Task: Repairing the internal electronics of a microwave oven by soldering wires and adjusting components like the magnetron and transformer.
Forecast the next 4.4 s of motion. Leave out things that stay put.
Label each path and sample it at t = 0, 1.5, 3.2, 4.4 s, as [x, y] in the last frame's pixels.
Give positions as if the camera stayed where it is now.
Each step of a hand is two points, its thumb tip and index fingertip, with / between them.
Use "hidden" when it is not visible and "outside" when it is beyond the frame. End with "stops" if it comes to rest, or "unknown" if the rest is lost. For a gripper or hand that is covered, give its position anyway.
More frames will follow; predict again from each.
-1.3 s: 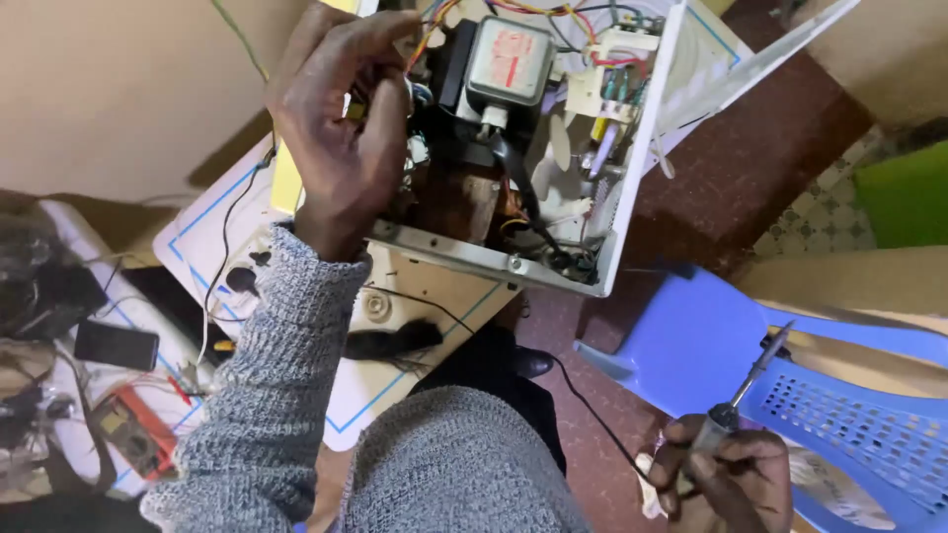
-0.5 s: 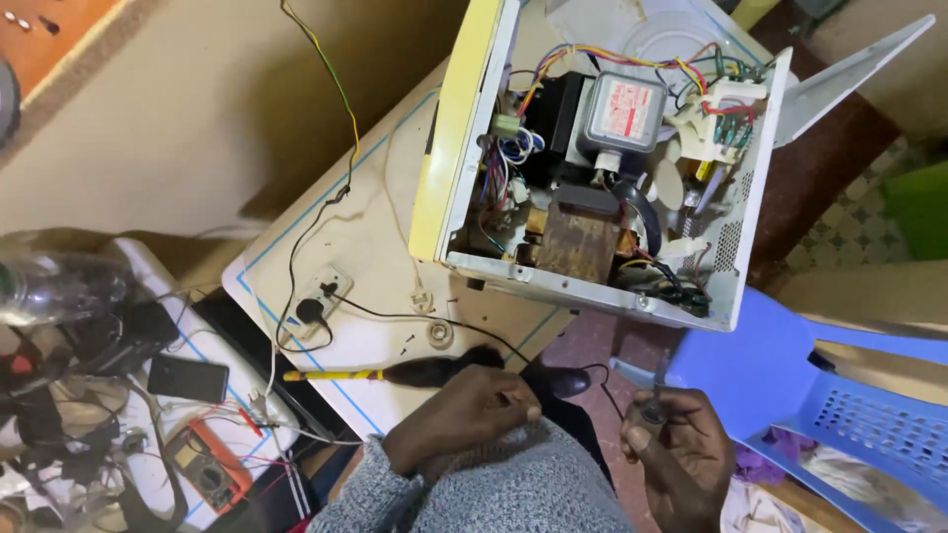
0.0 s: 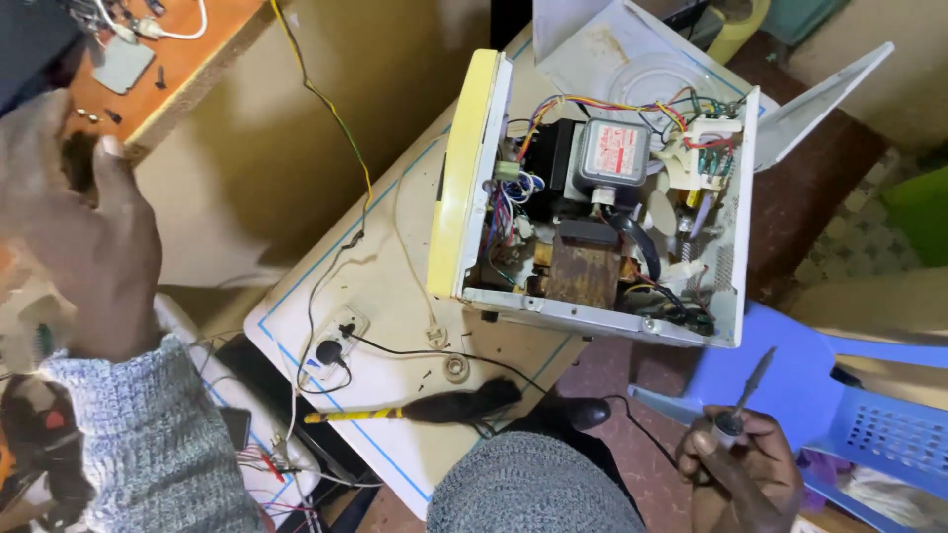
grey soldering iron: [729, 423] [705, 413] [713, 404] [706, 435]
left hand: [96, 142]/[63, 91] [202, 167]/[202, 141] unknown
right hand: [699, 434]/[716, 419] [687, 419]/[689, 408] [708, 424]/[700, 398] [924, 471]/[914, 442]

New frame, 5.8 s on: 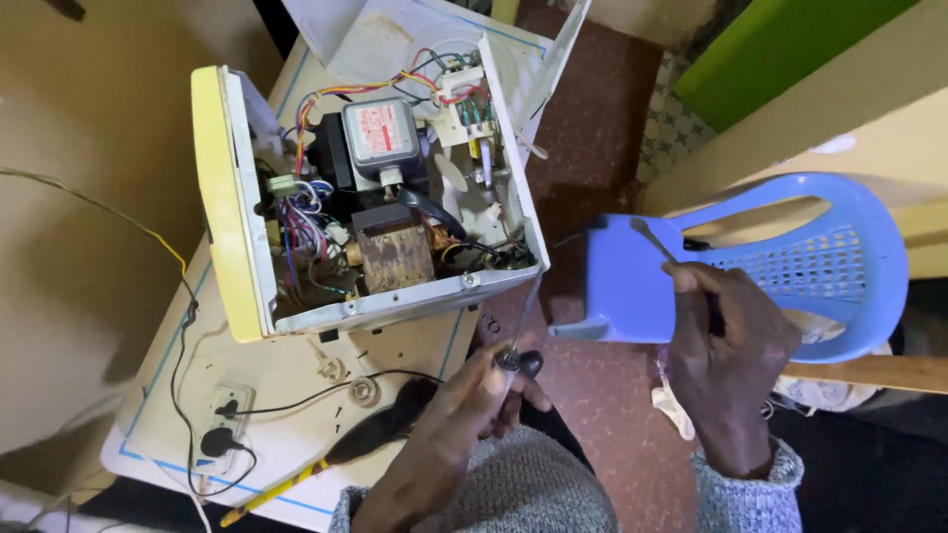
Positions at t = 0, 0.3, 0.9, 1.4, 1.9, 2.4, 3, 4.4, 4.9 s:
grey soldering iron: [508, 358] [524, 366] [515, 383] [509, 391] [480, 381] [473, 394] [491, 367] [593, 274] [570, 303]
small metal spoon: [656, 244] [620, 264] [616, 264] [625, 250] [563, 260] [548, 264] [474, 301] [300, 381] [300, 381]
white spool of solder wire: [363, 391] [363, 391] [363, 391] [363, 391] [363, 391] [363, 391] [363, 391] [355, 391] [273, 446]
left hand: [511, 376]/[541, 351] [522, 383]/[526, 372] [522, 400]/[517, 382] [507, 398]/[506, 392] [487, 393]/[491, 388] [480, 403]/[485, 404] [479, 370]/[488, 355] [369, 392]/[349, 383] [317, 424]/[300, 420]
right hand: [680, 268]/[671, 262] [649, 301]/[659, 300] [640, 295]/[641, 308] [629, 289]/[642, 298] [586, 299]/[597, 309] [574, 302]/[584, 316] [510, 377]/[513, 368] [585, 344]/[578, 295] [557, 360]/[555, 326]

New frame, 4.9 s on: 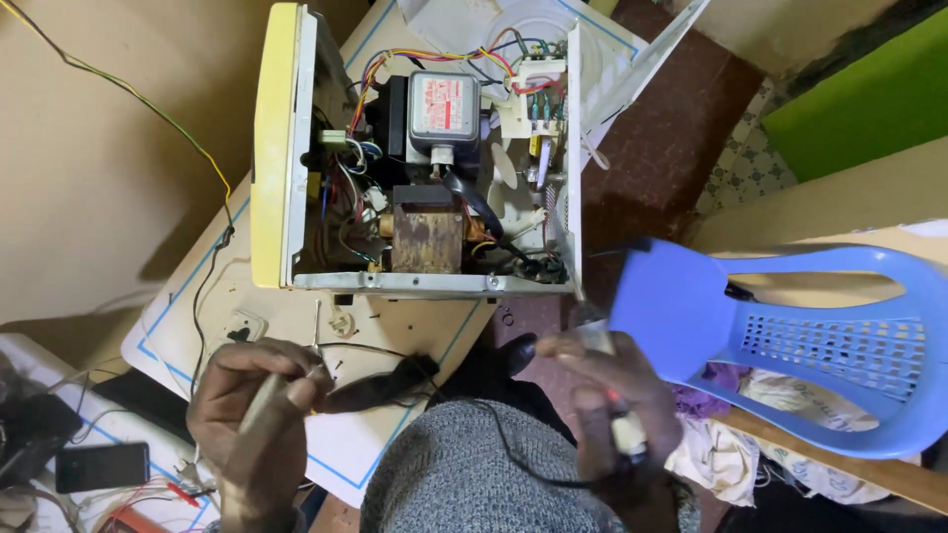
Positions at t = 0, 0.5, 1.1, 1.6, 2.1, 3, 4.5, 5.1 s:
grey soldering iron: [594, 335] [557, 314] [608, 196] [597, 190] [592, 192] [570, 218] [513, 291] [487, 368]
open microwave oven: [422, 160] [422, 160] [422, 160] [422, 160] [429, 157] [433, 185] [382, 197] [366, 252]
white spool of solder wire: [262, 404] [432, 361] [271, 225] [272, 221] [287, 212] [309, 169] [195, 225] [128, 264]
left hand: [312, 387]/[297, 379] [484, 328]/[485, 310] [322, 159]/[301, 173] [305, 151]/[292, 175] [311, 158]/[303, 181] [281, 183]/[277, 198] [194, 231]/[163, 222] [150, 212]/[134, 233]
right hand: [564, 386]/[572, 355] [588, 367]/[528, 357] [549, 229]/[582, 214] [562, 223]/[571, 201] [569, 227]/[569, 210] [547, 258]/[555, 227] [463, 337]/[497, 308] [435, 390]/[460, 380]

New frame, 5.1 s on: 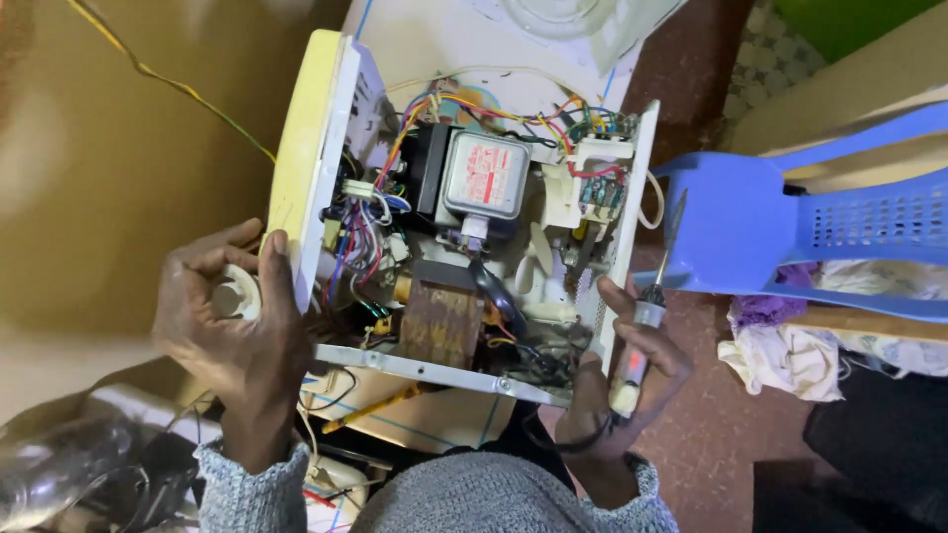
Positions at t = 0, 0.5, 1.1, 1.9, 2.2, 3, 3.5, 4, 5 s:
grey soldering iron: [647, 314] [641, 334] [580, 301] [542, 246] [525, 236] [626, 284] [665, 325] [629, 358] [623, 361]
white spool of solder wire: [234, 296] [221, 359] [382, 333] [422, 360] [402, 372] [420, 350] [401, 361] [398, 352] [397, 329]
thick black sleeved wire: [501, 298] [501, 298] [510, 300] [521, 331] [523, 327] [528, 320] [523, 334] [519, 324] [525, 314]
left hand: [260, 233]/[250, 259] [271, 298]/[249, 296] [470, 335]/[445, 323] [505, 363]/[474, 355] [486, 367]/[466, 362] [457, 303]/[462, 318] [448, 328]/[447, 338] [441, 322]/[442, 335] [444, 303]/[447, 316]
right hand: [589, 349]/[624, 332] [568, 347]/[603, 336] [505, 341]/[561, 329] [509, 291]/[556, 276] [500, 281]/[530, 269] [635, 334]/[632, 259] [712, 332]/[685, 322] [653, 389]/[658, 360] [660, 392]/[650, 364]

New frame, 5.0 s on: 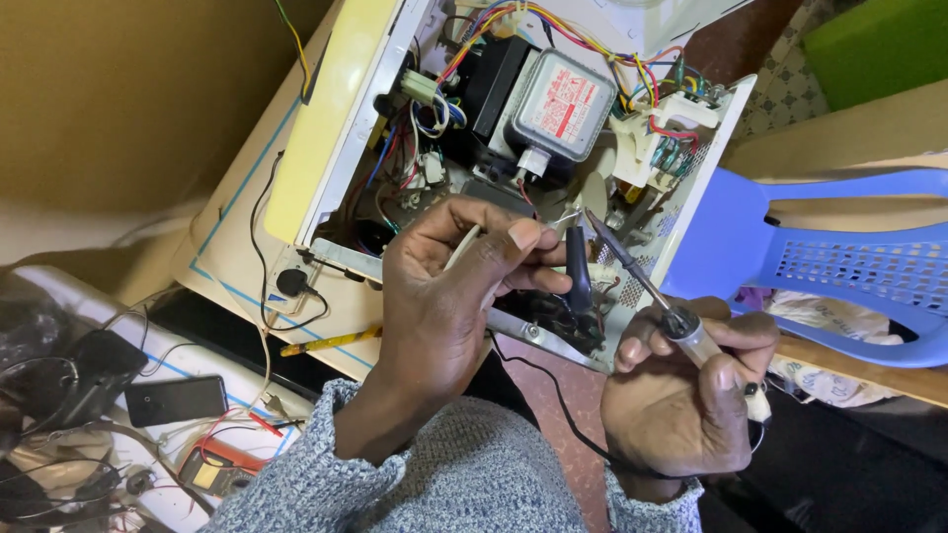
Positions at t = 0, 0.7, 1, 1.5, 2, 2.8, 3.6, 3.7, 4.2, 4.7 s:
grey soldering iron: [687, 330] [682, 325] [681, 327] [679, 325] [676, 325] [679, 326] [690, 322] [690, 319] [690, 322] [713, 311]
white spool of solder wire: [465, 247] [464, 250] [464, 250] [464, 247] [465, 246] [471, 245] [476, 247] [473, 251] [319, 333] [377, 329]
thick black sleeved wire: [578, 266] [579, 266] [579, 264] [579, 262] [576, 262] [578, 264] [572, 240] [567, 231] [563, 246] [563, 246]
left hand: [530, 228]/[522, 245] [527, 229]/[524, 246] [525, 227]/[520, 245] [523, 228]/[517, 247] [526, 223]/[514, 244] [536, 221]/[524, 240] [536, 227]/[530, 242] [536, 236]/[529, 251] [343, 324]/[311, 310] [396, 329]/[384, 316]
right hand: [723, 366]/[717, 337] [715, 361]/[717, 334] [716, 363]/[720, 332] [713, 364]/[715, 332] [709, 360]/[712, 330] [709, 360]/[713, 331] [718, 356]/[719, 331] [720, 353]/[724, 329] [721, 355]/[719, 334] [720, 332]/[745, 310]

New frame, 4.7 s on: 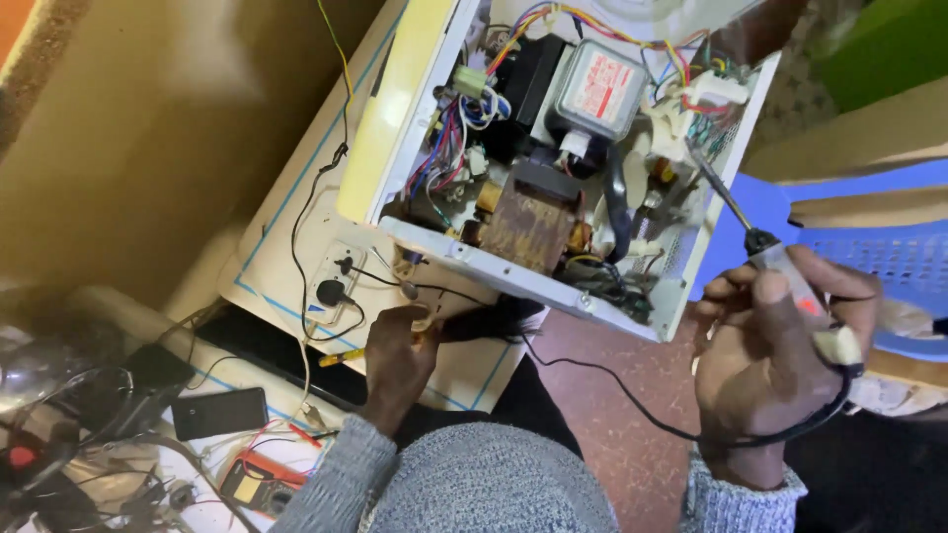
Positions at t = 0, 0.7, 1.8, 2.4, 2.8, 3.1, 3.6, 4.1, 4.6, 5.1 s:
grey soldering iron: [770, 258] [740, 215] [745, 206] [746, 212] [716, 218] [708, 206] [695, 237] [681, 241] [717, 214] [752, 170]
thick black sleeved wire: [618, 200] [601, 163] [581, 191] [582, 193] [594, 204] [587, 190] [586, 181] [582, 184] [582, 184] [585, 176]
left hand: [441, 323]/[428, 312] [619, 169]/[591, 155] [594, 177]/[592, 172] [597, 176]/[596, 168] [603, 173]/[604, 153] [594, 171]/[595, 169] [607, 163]/[598, 155] [601, 170]/[590, 157] [601, 170]/[589, 157] [584, 176]/[581, 200]
right hand: [782, 273]/[802, 257] [713, 185]/[706, 200] [721, 181]/[739, 202] [715, 186]/[743, 205] [696, 204]/[722, 222] [692, 205]/[727, 206] [666, 226]/[691, 238] [667, 232]/[680, 245] [688, 194]/[711, 200] [719, 150]/[731, 163]

